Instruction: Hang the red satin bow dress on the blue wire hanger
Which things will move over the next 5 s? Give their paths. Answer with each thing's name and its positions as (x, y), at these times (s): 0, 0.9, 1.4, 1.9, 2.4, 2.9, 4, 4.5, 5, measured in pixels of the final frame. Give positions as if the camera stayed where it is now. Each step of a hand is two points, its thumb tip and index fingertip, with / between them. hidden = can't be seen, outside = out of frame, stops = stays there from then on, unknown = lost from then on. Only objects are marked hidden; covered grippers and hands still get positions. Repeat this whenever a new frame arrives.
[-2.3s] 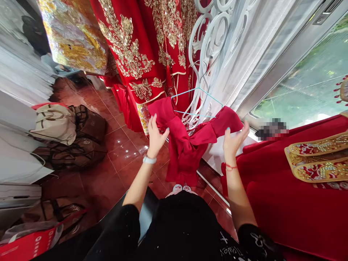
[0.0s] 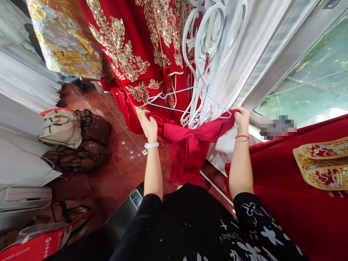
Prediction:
red satin bow dress: (189, 144) (189, 158) (189, 160) (189, 161) (184, 160) (183, 152) (183, 154) (184, 155) (187, 154)
left hand: (150, 120)/(150, 112) (156, 138)/(157, 137) (157, 140)/(161, 139) (157, 142)/(160, 145) (159, 137)/(159, 133) (157, 125)/(154, 122) (157, 113)/(155, 111) (167, 112)/(165, 111) (170, 113)/(171, 112)
right hand: (232, 118)/(226, 113) (221, 141)/(222, 141) (224, 140)/(220, 140) (223, 136)/(222, 140) (200, 124)/(200, 121) (204, 115)/(205, 116) (208, 119)/(209, 120) stops

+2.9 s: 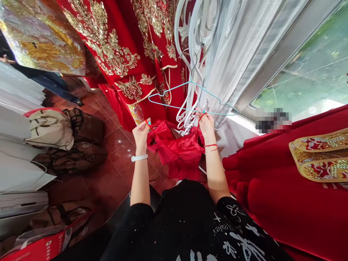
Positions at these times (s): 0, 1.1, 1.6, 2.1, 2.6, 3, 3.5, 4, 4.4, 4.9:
red satin bow dress: (181, 149) (181, 151) (182, 153) (185, 151) (187, 153) (189, 152) (187, 154) (197, 155) (193, 151) (188, 149)
blue wire hanger: (191, 97) (196, 105) (196, 104) (195, 102) (197, 103) (196, 102) (195, 102) (198, 104) (194, 103) (194, 102)
left hand: (152, 122)/(149, 120) (152, 111)/(149, 108) (162, 109)/(160, 107) (166, 110)/(166, 109) (169, 109)/(169, 112) (165, 108)/(167, 111) (165, 108)/(165, 112) stops
right hand: (201, 111)/(202, 111) (205, 114)/(207, 115) (204, 116)/(205, 116) (205, 115)/(207, 116) (214, 117)/(213, 120) (226, 120)/(227, 119) (235, 133)/(234, 134) (255, 119)/(254, 119) (237, 100)/(237, 102) (220, 105)/(223, 107)

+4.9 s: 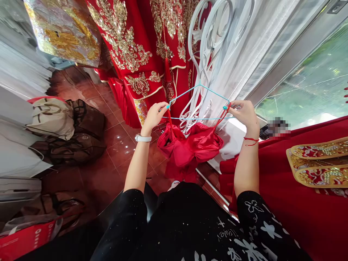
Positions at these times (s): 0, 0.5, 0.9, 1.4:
left hand: (168, 107)/(169, 111) (163, 120)/(158, 111) (168, 149)/(164, 147) (157, 133)/(155, 123)
right hand: (223, 109)/(225, 111) (218, 124)/(221, 120) (173, 118)/(175, 116) (173, 113)/(172, 115)

